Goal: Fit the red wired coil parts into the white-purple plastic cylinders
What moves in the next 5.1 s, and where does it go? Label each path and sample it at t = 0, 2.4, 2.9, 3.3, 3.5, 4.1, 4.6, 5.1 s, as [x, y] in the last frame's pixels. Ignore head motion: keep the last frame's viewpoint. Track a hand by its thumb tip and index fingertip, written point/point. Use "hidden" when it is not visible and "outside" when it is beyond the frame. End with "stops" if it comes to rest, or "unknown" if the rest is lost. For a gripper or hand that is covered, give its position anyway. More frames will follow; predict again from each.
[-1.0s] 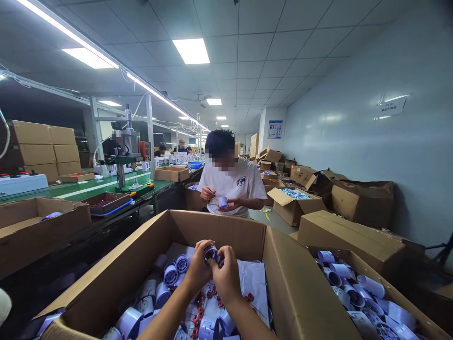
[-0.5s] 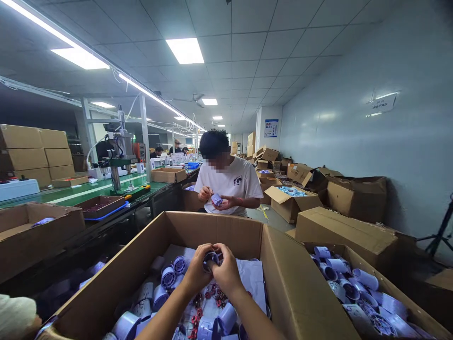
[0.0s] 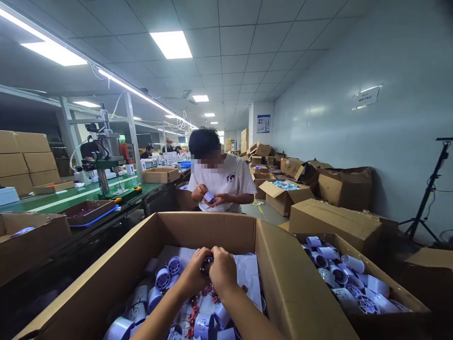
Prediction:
red wired coil: hidden hidden hidden [228, 275] [215, 264] [216, 254] [227, 252] [227, 256]
left hand: [210, 273]/[215, 261] [195, 297]/[200, 287] unknown
right hand: [218, 260]/[209, 258] [225, 246]/[225, 250] [243, 302]/[236, 297] [228, 276]/[225, 277] [212, 265]/[211, 264] [214, 258]/[211, 251] [225, 239]/[225, 244] [224, 246]/[226, 247]

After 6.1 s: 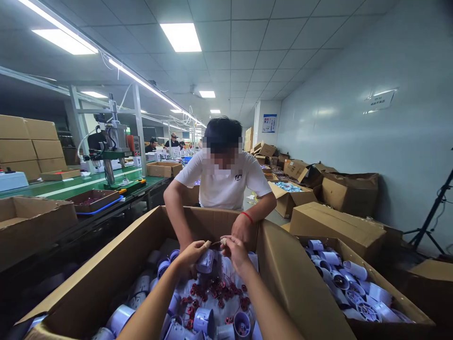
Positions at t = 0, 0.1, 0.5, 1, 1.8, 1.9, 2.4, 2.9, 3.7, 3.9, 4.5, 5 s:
white-purple plastic cylinder: [205, 261] [206, 260] [207, 259] [206, 252] [203, 241] [203, 242] [206, 237] [204, 239] [202, 237] [202, 236] [203, 238] [206, 240]
red wired coil: [223, 247] [224, 246] [226, 243] [230, 239] [217, 244] [214, 247] [213, 247] [210, 249] [209, 253] [209, 251] [208, 255] [215, 250]
left hand: [213, 241]/[209, 252] [213, 241]/[210, 252] [213, 240]/[209, 251] [209, 235]/[207, 247] [206, 245]/[204, 233] [208, 245]/[205, 233] [205, 246]/[207, 229] [207, 244]/[202, 230] [209, 245]/[200, 231] [209, 243]/[200, 229] [210, 239]/[203, 229] [212, 242]/[207, 232]
right hand: [222, 238]/[220, 239] [223, 238]/[220, 239] [225, 233]/[223, 235] [229, 230]/[230, 233] [213, 244]/[214, 243] [210, 248]/[210, 247] [209, 249]/[208, 248] [208, 253]/[207, 250] [206, 256]/[203, 253] [207, 255]/[203, 252] [204, 257]/[203, 256] [211, 251]/[208, 250]

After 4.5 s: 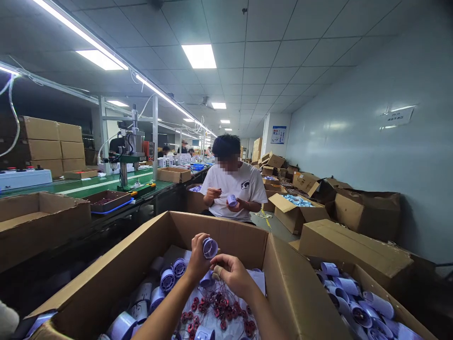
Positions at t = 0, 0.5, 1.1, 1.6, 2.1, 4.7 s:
white-purple plastic cylinder: [210, 248] [212, 250] [218, 252] [217, 253] [220, 254] hidden
red wired coil: [214, 267] [221, 262] [221, 256] hidden hidden hidden
left hand: [216, 249]/[210, 238] [218, 253]/[213, 241] [216, 257]/[220, 245] [219, 254]/[218, 244] [219, 253]/[221, 245] [225, 273]/[223, 276]
right hand: [211, 268]/[209, 267] [217, 263]/[214, 262] [218, 258]/[215, 254] [220, 255]/[220, 254] [220, 255]/[223, 246] [225, 259]/[225, 261]

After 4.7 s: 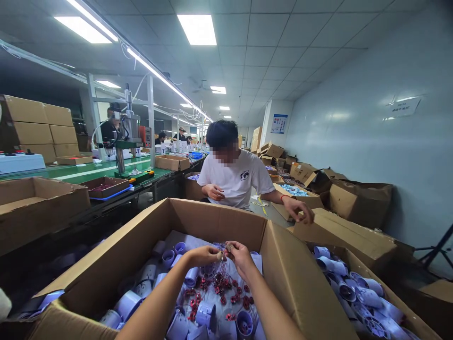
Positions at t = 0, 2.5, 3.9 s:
white-purple plastic cylinder: hidden [208, 249] [208, 235]
red wired coil: [226, 252] [228, 237] [224, 240]
left hand: [225, 256]/[223, 259] [212, 230]/[214, 239] [208, 225]/[210, 230]
right hand: [225, 243]/[225, 245] [229, 237]/[228, 235] [226, 238]/[225, 235]

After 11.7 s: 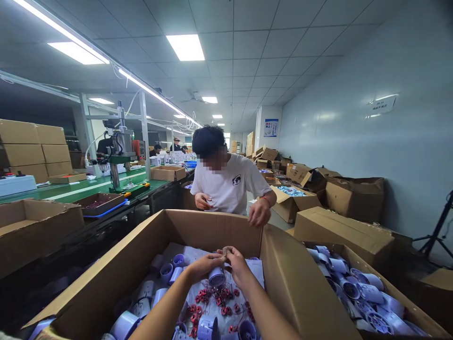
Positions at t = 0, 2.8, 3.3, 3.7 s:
red wired coil: hidden [223, 272] [221, 247] [223, 249]
right hand: [222, 250]/[224, 251] [218, 262]/[220, 262] [221, 249]/[224, 248] [224, 250]/[220, 247]

